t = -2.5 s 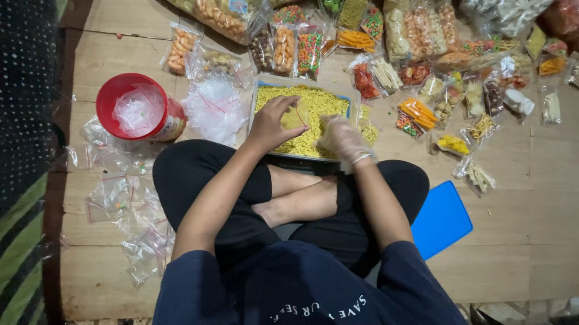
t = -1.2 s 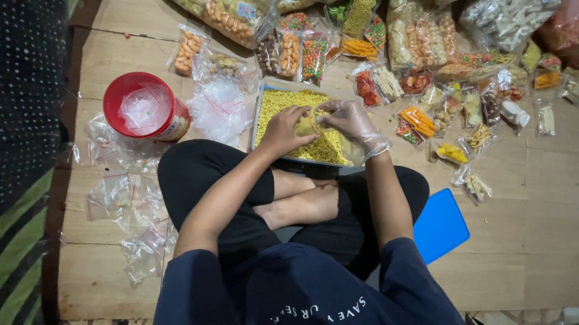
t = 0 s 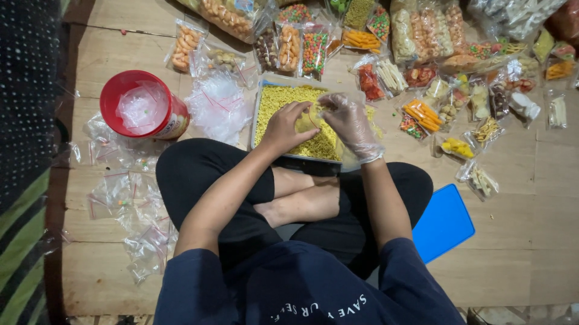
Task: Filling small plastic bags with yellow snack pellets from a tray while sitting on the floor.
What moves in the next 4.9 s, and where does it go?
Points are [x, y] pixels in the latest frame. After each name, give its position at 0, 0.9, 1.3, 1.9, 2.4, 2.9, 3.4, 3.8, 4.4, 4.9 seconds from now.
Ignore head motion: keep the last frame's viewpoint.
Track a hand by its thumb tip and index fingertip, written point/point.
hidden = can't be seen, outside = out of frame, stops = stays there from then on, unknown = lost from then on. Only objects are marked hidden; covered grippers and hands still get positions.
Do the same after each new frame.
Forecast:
small clear zip bag of yellow pellets: [308, 120] [295, 115] [303, 123] [307, 123] [299, 118] [300, 118] [305, 121] stops
right hand: [322, 115]/[318, 102] [329, 133]/[336, 131] [324, 125]/[322, 121] [321, 117]/[322, 108] [331, 134]/[331, 119] [327, 128]/[325, 123] [320, 121]/[319, 114] [321, 119]/[321, 107] [322, 119]/[318, 112] [320, 122]/[318, 116]

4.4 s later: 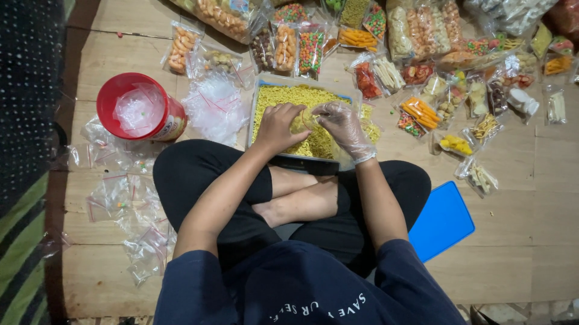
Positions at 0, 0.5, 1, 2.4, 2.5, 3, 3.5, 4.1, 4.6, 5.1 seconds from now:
right hand: [319, 120]/[315, 113] [318, 123]/[315, 117] [318, 120]/[315, 112] [327, 129]/[331, 135] [324, 130]/[327, 134] [321, 120]/[321, 115] [318, 123]/[315, 109] [316, 119]/[309, 109] [316, 120]/[309, 109] [309, 119]/[306, 113]

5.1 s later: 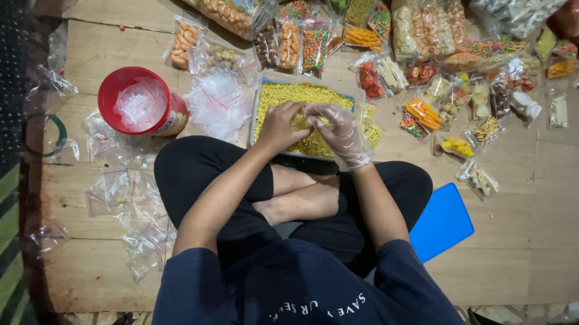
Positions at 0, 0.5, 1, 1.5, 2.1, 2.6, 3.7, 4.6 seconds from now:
small clear zip bag of yellow pellets: [302, 119] [317, 107] [304, 120] [299, 118] [303, 124] [308, 123] [321, 113] [321, 113]
left hand: [310, 130]/[307, 105] [315, 132]/[304, 92] [313, 137]/[312, 105] [311, 127]/[296, 105] [311, 137]/[307, 111] [312, 139]/[310, 112] [333, 155]/[319, 130] [327, 186]/[343, 169]
right hand: [312, 116]/[309, 110] [332, 107]/[331, 101] [312, 123]/[309, 115] [337, 159]/[337, 148] [331, 126]/[332, 117] [322, 125]/[319, 111] [325, 95]/[330, 87] [351, 97]/[333, 91]

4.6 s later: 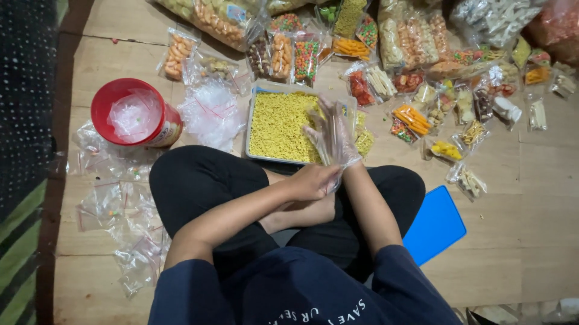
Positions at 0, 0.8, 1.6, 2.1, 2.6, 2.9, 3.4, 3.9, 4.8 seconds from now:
small clear zip bag of yellow pellets: [317, 116] [292, 130] [298, 136] [291, 130] [298, 131] [304, 127] [296, 125] [300, 130] [307, 138]
left hand: [322, 190]/[338, 173] [303, 137]/[292, 121] [305, 144]/[300, 126] [297, 137]/[292, 118] [295, 142]/[296, 120] [298, 142]/[296, 119] [298, 134]/[291, 119] [306, 143]/[296, 122] [307, 148]/[301, 128]
right hand: [344, 103]/[326, 97] [323, 144]/[325, 147] [326, 130]/[322, 123] [319, 145]/[320, 142] [300, 133]/[300, 127] [303, 132]/[304, 119] [309, 147]/[318, 142] [323, 126]/[328, 133] [317, 132]/[313, 116]

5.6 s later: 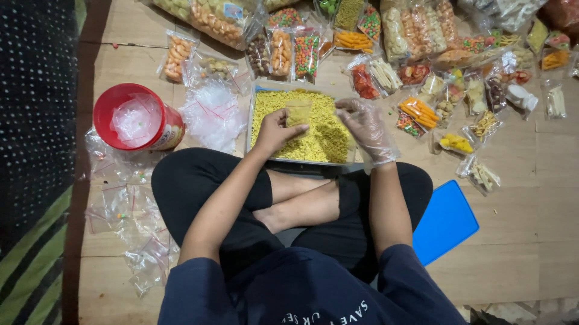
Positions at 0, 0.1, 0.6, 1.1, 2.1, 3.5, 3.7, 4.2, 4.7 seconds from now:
small clear zip bag of yellow pellets: [298, 114] [294, 112] [289, 113] [303, 127] [306, 131] [290, 111] [291, 115] [305, 131] [309, 134]
left hand: [306, 129]/[299, 118] [304, 124]/[297, 117] [304, 124]/[289, 104] [311, 138]/[298, 123] [313, 141]/[301, 126] [305, 124]/[284, 101] [305, 123]/[286, 109] [315, 140]/[303, 120] [317, 146]/[307, 126]
right hand: [337, 113]/[335, 108] [338, 118]/[336, 110] [332, 128]/[334, 131] [329, 126]/[328, 120] [317, 126]/[315, 124] [323, 153]/[331, 144] [326, 145]/[334, 144] [332, 124]/[332, 120] [319, 126]/[316, 118]

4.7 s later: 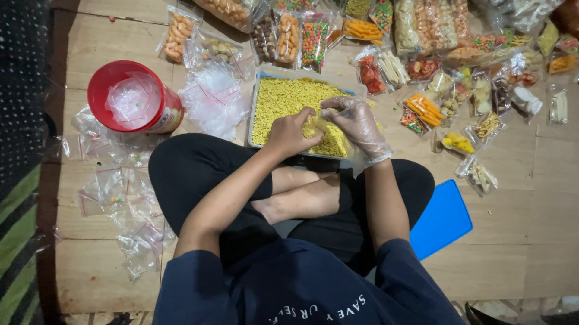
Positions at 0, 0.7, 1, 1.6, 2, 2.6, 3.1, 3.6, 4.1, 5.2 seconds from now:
small clear zip bag of yellow pellets: [313, 125] [312, 123] [313, 123] [310, 119] [304, 114] [313, 122] [314, 126] [315, 124] [313, 116] [316, 121]
left hand: [321, 138]/[312, 116] [321, 132]/[309, 115] [322, 132]/[309, 115] [319, 127]/[312, 108] [316, 118]/[305, 103] [319, 131]/[311, 112] [320, 137]/[313, 118] [321, 134]/[312, 117] [317, 128]/[312, 99] [327, 138]/[321, 115]
right hand: [326, 116]/[323, 109] [330, 119]/[323, 103] [325, 118]/[321, 108] [338, 121]/[340, 110] [328, 156]/[333, 148] [337, 120]/[336, 116] [327, 124]/[323, 116] [334, 117]/[325, 103] [334, 108]/[333, 98] [344, 103]/[339, 104]

